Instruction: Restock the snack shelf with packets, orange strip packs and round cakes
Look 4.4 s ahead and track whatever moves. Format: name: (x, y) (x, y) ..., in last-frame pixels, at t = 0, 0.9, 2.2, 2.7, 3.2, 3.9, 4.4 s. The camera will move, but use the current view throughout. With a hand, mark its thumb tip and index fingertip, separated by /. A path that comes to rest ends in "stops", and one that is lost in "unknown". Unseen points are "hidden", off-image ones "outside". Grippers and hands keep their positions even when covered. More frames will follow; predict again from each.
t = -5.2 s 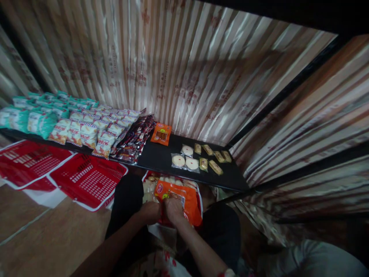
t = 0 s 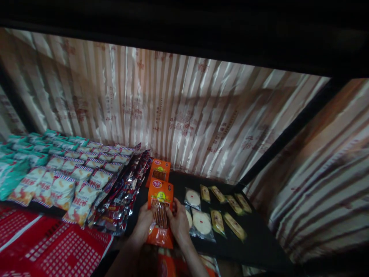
orange snack strip pack: (160, 213) (159, 194) (159, 183) (160, 183) (161, 181) stops
left hand: (161, 204)/(158, 203) (151, 186)/(152, 183) (154, 186)/(154, 182) stops
right hand: (170, 207)/(174, 200) (167, 190)/(169, 187) (167, 177)/(171, 175) (168, 174)/(169, 176) (170, 174)/(170, 176) (169, 172)/(171, 174) (170, 170)/(171, 173)

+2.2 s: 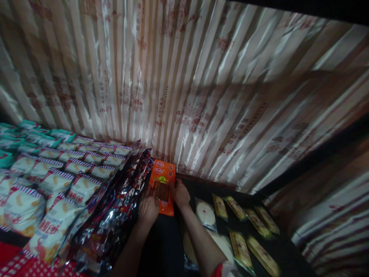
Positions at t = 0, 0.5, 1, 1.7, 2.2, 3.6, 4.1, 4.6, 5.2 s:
left hand: (155, 197)/(155, 190) (155, 196)/(155, 189) (156, 195)/(157, 187) (154, 195)/(157, 187) (154, 194)/(157, 186) (155, 194)/(158, 188) (156, 195)/(159, 188) (164, 252)/(171, 235) outside
right hand: (172, 184)/(176, 181) (173, 180)/(173, 182) (174, 179)/(174, 181) (174, 177)/(176, 179) (174, 175)/(176, 178) (175, 177)/(174, 177) (173, 181)/(173, 178) (176, 237)/(166, 224) outside

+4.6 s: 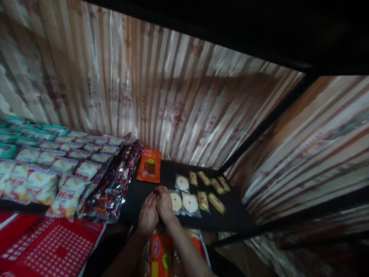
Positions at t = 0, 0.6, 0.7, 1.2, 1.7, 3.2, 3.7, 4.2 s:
orange snack strip pack: (173, 258) (173, 258) (173, 258) (173, 258) (166, 268) outside outside outside
left hand: (153, 207)/(158, 198) outside/(173, 257) outside/(173, 263) outside/(170, 273) outside outside/(149, 264) unknown
right hand: (161, 196)/(155, 191) (174, 254)/(167, 241) (172, 260)/(171, 241) outside/(170, 258) outside/(166, 275) outside outside/(174, 269) outside

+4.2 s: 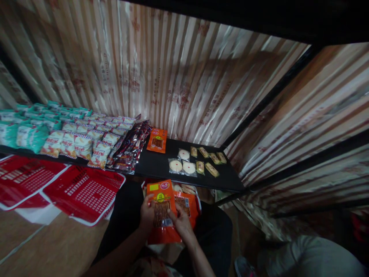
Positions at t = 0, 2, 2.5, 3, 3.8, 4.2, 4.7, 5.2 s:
orange snack strip pack: (162, 212) (152, 201) (155, 195) (160, 178) (160, 153) (159, 148) (159, 143) (159, 144)
left hand: (156, 199)/(153, 196) (149, 188)/(151, 191) unknown
right hand: (169, 209)/(166, 203) (161, 194)/(162, 189) (163, 191)/(163, 194) (168, 175)/(168, 176) (169, 155)/(167, 153) (167, 150)/(165, 148) (166, 146)/(164, 145) (166, 147)/(165, 145)

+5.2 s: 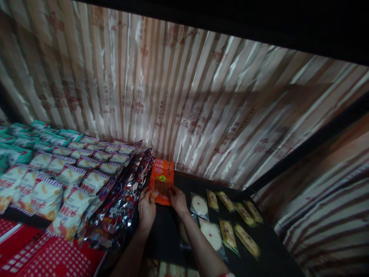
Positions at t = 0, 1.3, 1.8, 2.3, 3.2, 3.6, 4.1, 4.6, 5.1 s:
left hand: (150, 197)/(154, 191) (149, 198)/(153, 190) (151, 199)/(153, 191) (158, 203)/(163, 197) outside/(172, 270) outside outside outside outside
right hand: (171, 191)/(169, 188) (169, 192)/(169, 188) (168, 192)/(167, 185) (168, 196)/(167, 190) outside/(163, 256) outside outside outside outside

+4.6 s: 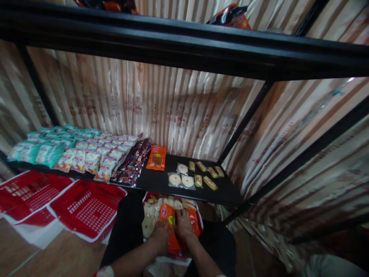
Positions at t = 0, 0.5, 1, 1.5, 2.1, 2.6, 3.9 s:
orange snack strip pack: (179, 220) (180, 223) (180, 205) (173, 196) (171, 194) (165, 194) (160, 187)
left hand: (168, 249)/(173, 229) (166, 233)/(171, 226) (164, 197)/(164, 187) (164, 187)/(159, 179) (166, 184)/(165, 179) unknown
right hand: (178, 226)/(176, 211) (182, 211)/(179, 212) (188, 190)/(187, 194) (181, 182)/(181, 185) (174, 178)/(173, 179) (165, 182)/(163, 182) (168, 179)/(168, 174)

